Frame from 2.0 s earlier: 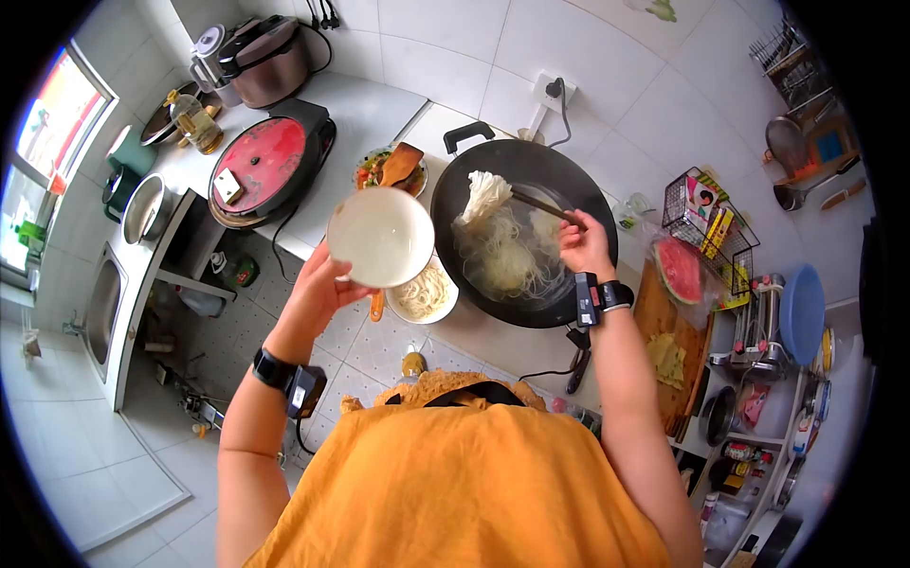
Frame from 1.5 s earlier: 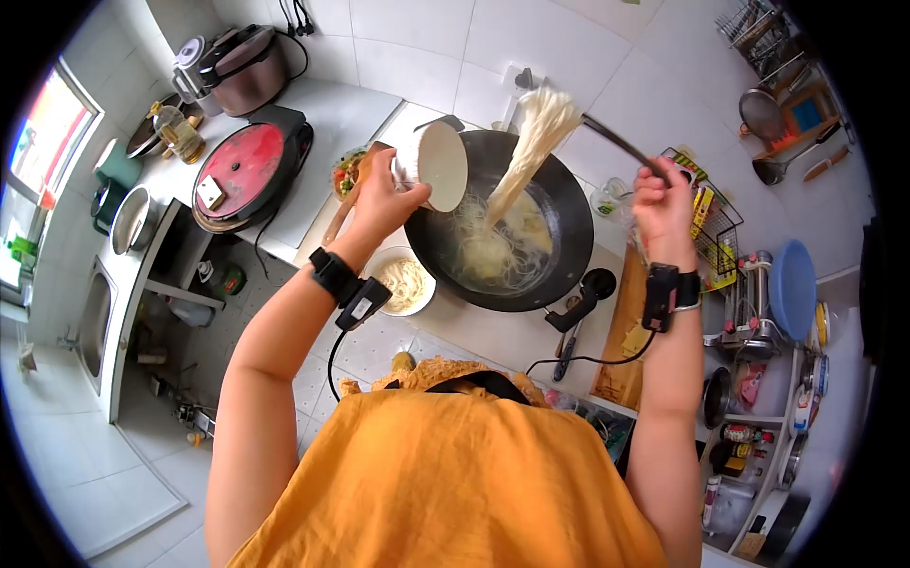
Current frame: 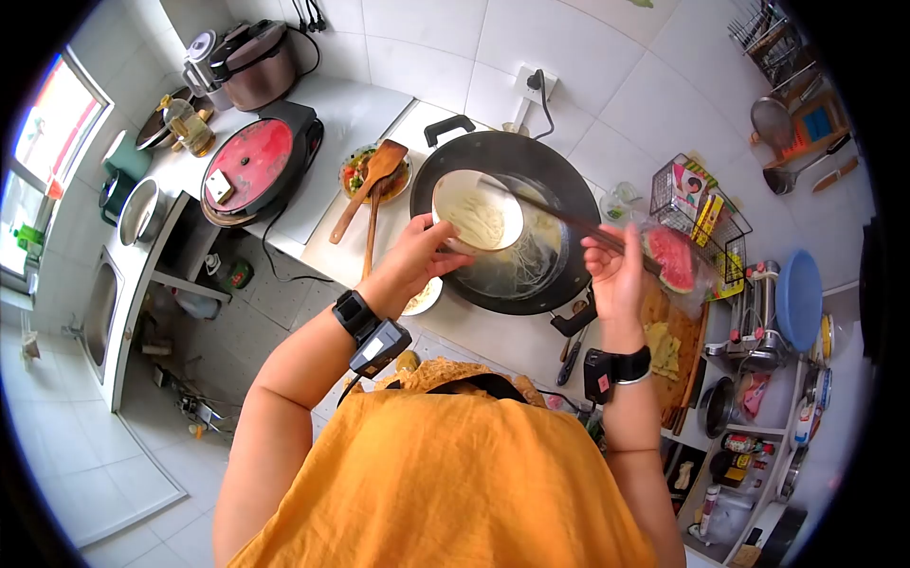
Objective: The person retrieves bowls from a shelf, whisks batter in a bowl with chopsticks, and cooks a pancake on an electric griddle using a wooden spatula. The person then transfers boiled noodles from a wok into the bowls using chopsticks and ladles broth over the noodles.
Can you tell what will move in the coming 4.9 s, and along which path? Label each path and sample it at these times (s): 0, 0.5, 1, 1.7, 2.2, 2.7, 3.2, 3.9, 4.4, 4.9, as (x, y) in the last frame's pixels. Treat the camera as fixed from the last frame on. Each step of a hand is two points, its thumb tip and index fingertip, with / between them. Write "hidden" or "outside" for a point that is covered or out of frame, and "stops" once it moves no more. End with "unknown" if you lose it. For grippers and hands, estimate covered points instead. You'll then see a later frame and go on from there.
white bowl with brown rim: (476, 213) (456, 227) (369, 231) (354, 240) (376, 221) (443, 211) (495, 213) (446, 248) (364, 272) (344, 276)
pair of dark chopsticks: (569, 220) (604, 226) (536, 231) (492, 209) (532, 182) (661, 91) (638, 178) (666, 293) (606, 297) (507, 227)
boiled white noodles: (475, 222) (456, 236) (372, 236) (356, 246) (378, 229) (440, 220) (498, 215) (446, 255) (368, 276) (346, 278)
left hand: (452, 226)/(457, 219) (418, 235)/(435, 234) (337, 247)/(350, 234) (321, 260)/(336, 247) (342, 238)/(355, 226) (424, 219)/(426, 211) (470, 224)/(478, 215) (382, 268)/(403, 244) (330, 295)/(349, 283) (314, 299)/(331, 284)
right hand: (634, 225)/(604, 226) (668, 212)/(632, 222) (540, 222)/(536, 230) (526, 206)/(515, 208) (578, 180)/(566, 183) (709, 123)/(697, 118) (669, 170)/(642, 181) (720, 302)/(695, 296) (613, 278)/(602, 288) (515, 208)/(506, 221)

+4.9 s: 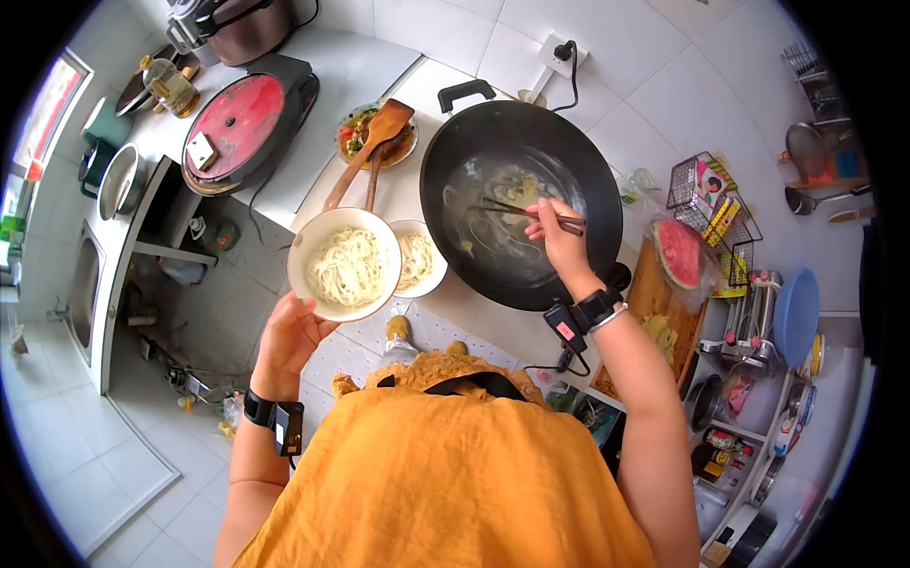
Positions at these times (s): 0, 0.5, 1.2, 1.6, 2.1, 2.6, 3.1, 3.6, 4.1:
white bowl with brown rim: (344, 264) (344, 256) (402, 223) (461, 217) (411, 220) (355, 229) (366, 234) (376, 224) (378, 221)
pair of dark chopsticks: (529, 214) (510, 199) (577, 161) (687, 95) (650, 261) (535, 218) (506, 204) (535, 165) (556, 193)
boiled white noodles: (347, 267) (348, 261) (402, 230) (456, 226) (412, 227) (358, 236) (368, 240) (376, 232) (381, 226)
left hand: (311, 293)/(329, 271) (314, 281)/(332, 264) (366, 242)/(382, 236) (431, 231)/(440, 230) (356, 246)/(371, 234) (318, 259)/(337, 250) (337, 258)/(350, 254) (345, 247)/(356, 245) (343, 250)/(355, 241)
right hand: (541, 195)/(528, 207) (551, 193)/(533, 199) (645, 171)/(629, 174) (758, 152)/(740, 154) (641, 245)/(629, 260) (548, 200)/(535, 211) (549, 197)/(531, 204) (616, 159)/(597, 166) (571, 172)/(554, 196)

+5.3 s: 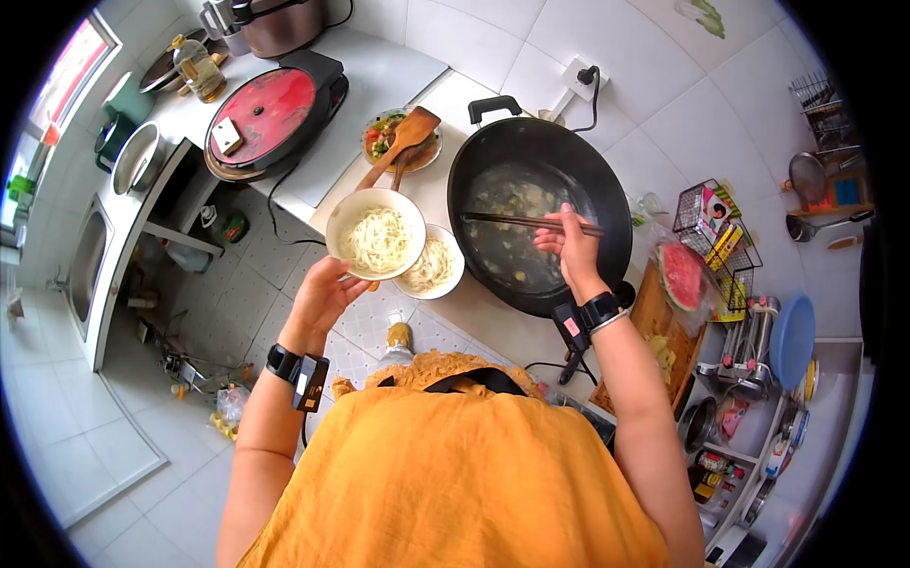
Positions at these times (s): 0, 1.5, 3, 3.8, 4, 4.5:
white bowl with brown rim: (375, 234) (410, 239) (398, 246) (478, 321) (528, 352) (619, 335)
pair of dark chopsticks: (530, 222) (509, 225) (527, 221) (587, 376) (669, 356) (560, 296)
boiled white noodles: (377, 240) (410, 245) (397, 250) (477, 318) (532, 347) (623, 338)
left hand: (347, 257)/(361, 249) (377, 254)/(389, 249) (367, 263)/(379, 256) (431, 320)/(459, 307) (486, 366)/(511, 329) (593, 366)/(596, 317)
right hand: (570, 204)/(550, 216) (568, 204)/(537, 218) (577, 216)/(555, 224) (647, 378)/(622, 389) (700, 380)/(682, 370) (611, 366)/(600, 339)

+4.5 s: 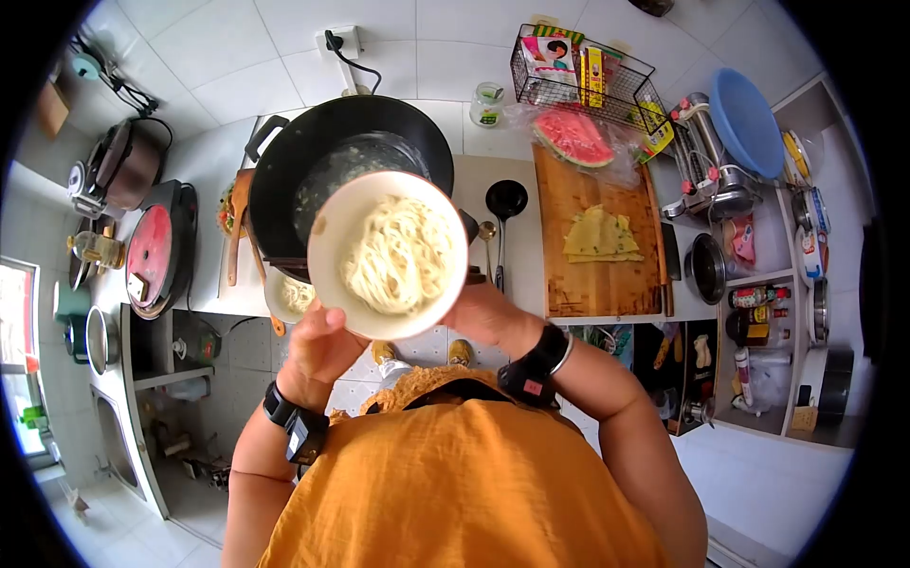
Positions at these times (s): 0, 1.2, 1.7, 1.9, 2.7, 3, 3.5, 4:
white bowl with brown rim: (387, 256) (214, 292) (229, 300) (234, 296) (265, 244) (274, 241) (254, 253) (244, 280)
pair of dark chopsticks: (290, 266) (217, 318) (190, 332) (195, 326) (235, 281) (238, 278) (222, 290) (219, 318)
black ladle with steel shaft: (502, 239) (434, 176) (402, 205) (408, 213) (343, 156) (303, 184) (298, 206) (390, 196)
boiled white noodles: (397, 256) (221, 295) (233, 305) (238, 301) (267, 250) (279, 250) (258, 261) (247, 286)
left hand: (334, 312)/(366, 254) (198, 334)/(217, 301) (213, 336)/(229, 311) (218, 329)/(236, 305) (251, 273)/(264, 265) (256, 272)/(271, 263) (240, 289)/(251, 273) (230, 317)/(242, 300)
right hand: (436, 286)/(419, 265) (448, 215)/(447, 200) (424, 205)/(424, 199) (448, 187)/(443, 189) (407, 60)/(396, 78) (354, 133)/(354, 131) (394, 252)/(384, 207) (409, 207)/(408, 198)

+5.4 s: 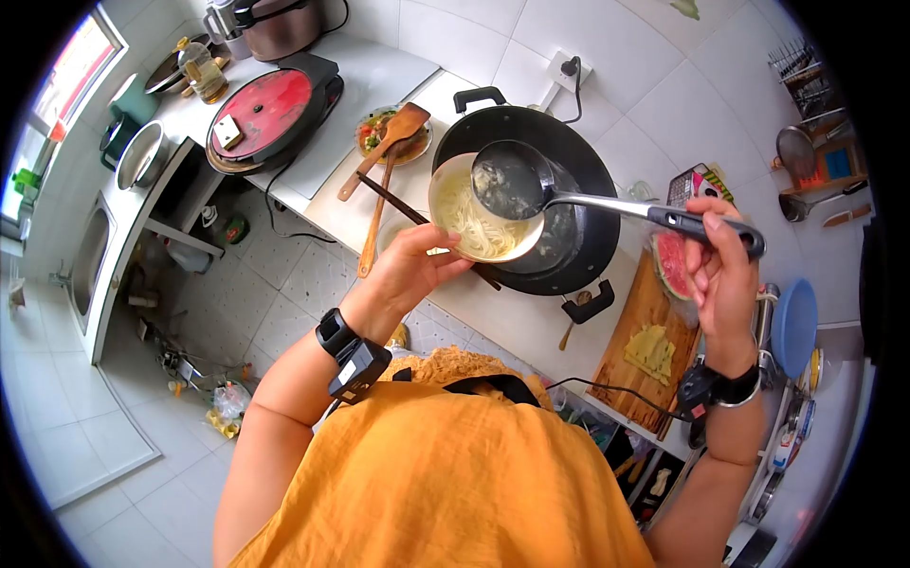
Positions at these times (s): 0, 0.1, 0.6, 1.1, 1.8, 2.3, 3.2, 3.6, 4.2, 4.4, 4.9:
white bowl with brown rim: (485, 210) (489, 211) (486, 210) (434, 222) (439, 228) (478, 219) (451, 244) (474, 257) (626, 296) (672, 324) (662, 382)
pair of dark chopsticks: (419, 220) (421, 220) (417, 222) (377, 238) (384, 241) (416, 228) (392, 250) (415, 255) (604, 289) (641, 307) (645, 363)
black ladle with steel shaft: (609, 204) (609, 206) (600, 246) (583, 248) (600, 233) (608, 216) (588, 231) (547, 263) (520, 265) stops
boiled white noodles: (483, 223) (487, 225) (485, 222) (432, 229) (436, 234) (473, 227) (449, 249) (469, 260) (608, 288) (659, 317) (660, 381)
left hand: (446, 231)/(458, 227) (449, 230)/(461, 228) (446, 233)/(458, 227) (399, 249)/(407, 242) (403, 253)/(415, 244) (444, 237)/(454, 233) (415, 265)/(431, 255) (438, 281)/(461, 261) (627, 324)/(632, 316) (679, 353)/(680, 349) (662, 394)/(662, 387)
right hand: (714, 211)/(693, 202) (707, 232)/(688, 220) (628, 378)/(636, 362) (603, 269)/(605, 263) (677, 236)/(666, 232) (720, 223)/(696, 215) (653, 247)/(644, 240) (566, 310)/(560, 292) (618, 404)/(613, 360) (633, 407)/(632, 374) (636, 425)/(635, 409)

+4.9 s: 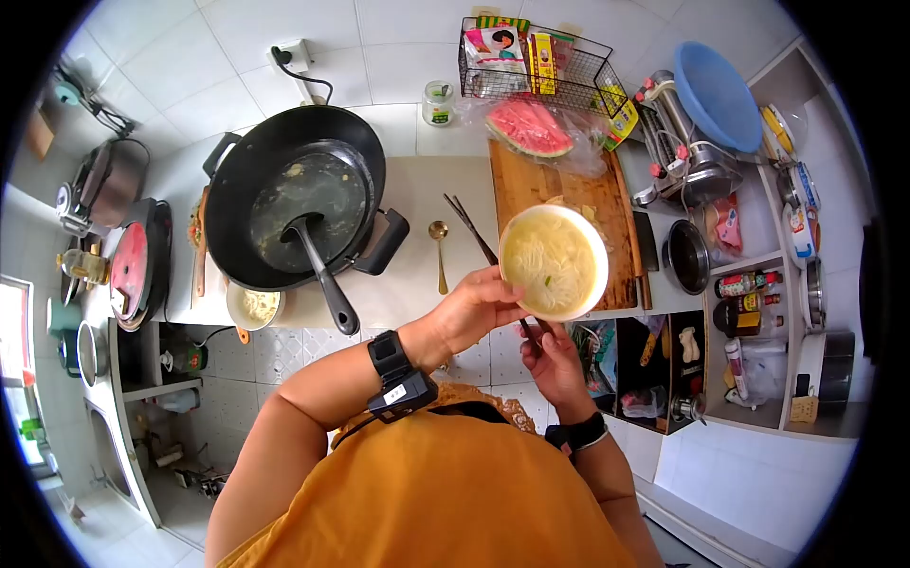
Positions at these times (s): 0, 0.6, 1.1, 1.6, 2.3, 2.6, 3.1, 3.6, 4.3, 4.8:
white bowl with brown rim: (553, 263) (516, 281) (486, 275) (482, 266) (482, 264) (477, 262) (477, 262) (477, 262) (477, 262) hidden
white bowl of noodles: (256, 302) (256, 302) (256, 302) (256, 302) (256, 302) (256, 302) (256, 302) (256, 302) (253, 297) (225, 323)
pair of dark chopsticks: (492, 261) (596, 275) (539, 284) (541, 282) (538, 272) (535, 300) (512, 268) (492, 261) hidden hidden
black ladle with steel shaft: (314, 261) (314, 261) (314, 261) (314, 261) (314, 261) (314, 261) (314, 261) (314, 261) (325, 232) (322, 155)
boiled white noodles: (549, 264) (510, 292) (484, 288) (482, 277) (481, 268) (481, 270) (480, 270) (480, 270) hidden hidden
left hand: (517, 289)/(532, 275) (488, 302)/(493, 278) (468, 298)/(472, 275) (471, 289)/(472, 262) (458, 289)/(458, 280) (426, 292)/(435, 300) (374, 321)/(381, 312) (289, 339)/(297, 339) (253, 322)/(254, 305) (218, 351)/(219, 327)
right hand: (544, 334)/(535, 314) (654, 321)/(649, 314) (565, 281)/(563, 277) (561, 287)/(562, 283) (572, 277)/(571, 274) (563, 309)/(562, 307) (559, 289)/(556, 289) (552, 313)/(548, 316) (313, 265)/(301, 258) (295, 169)/(294, 156)

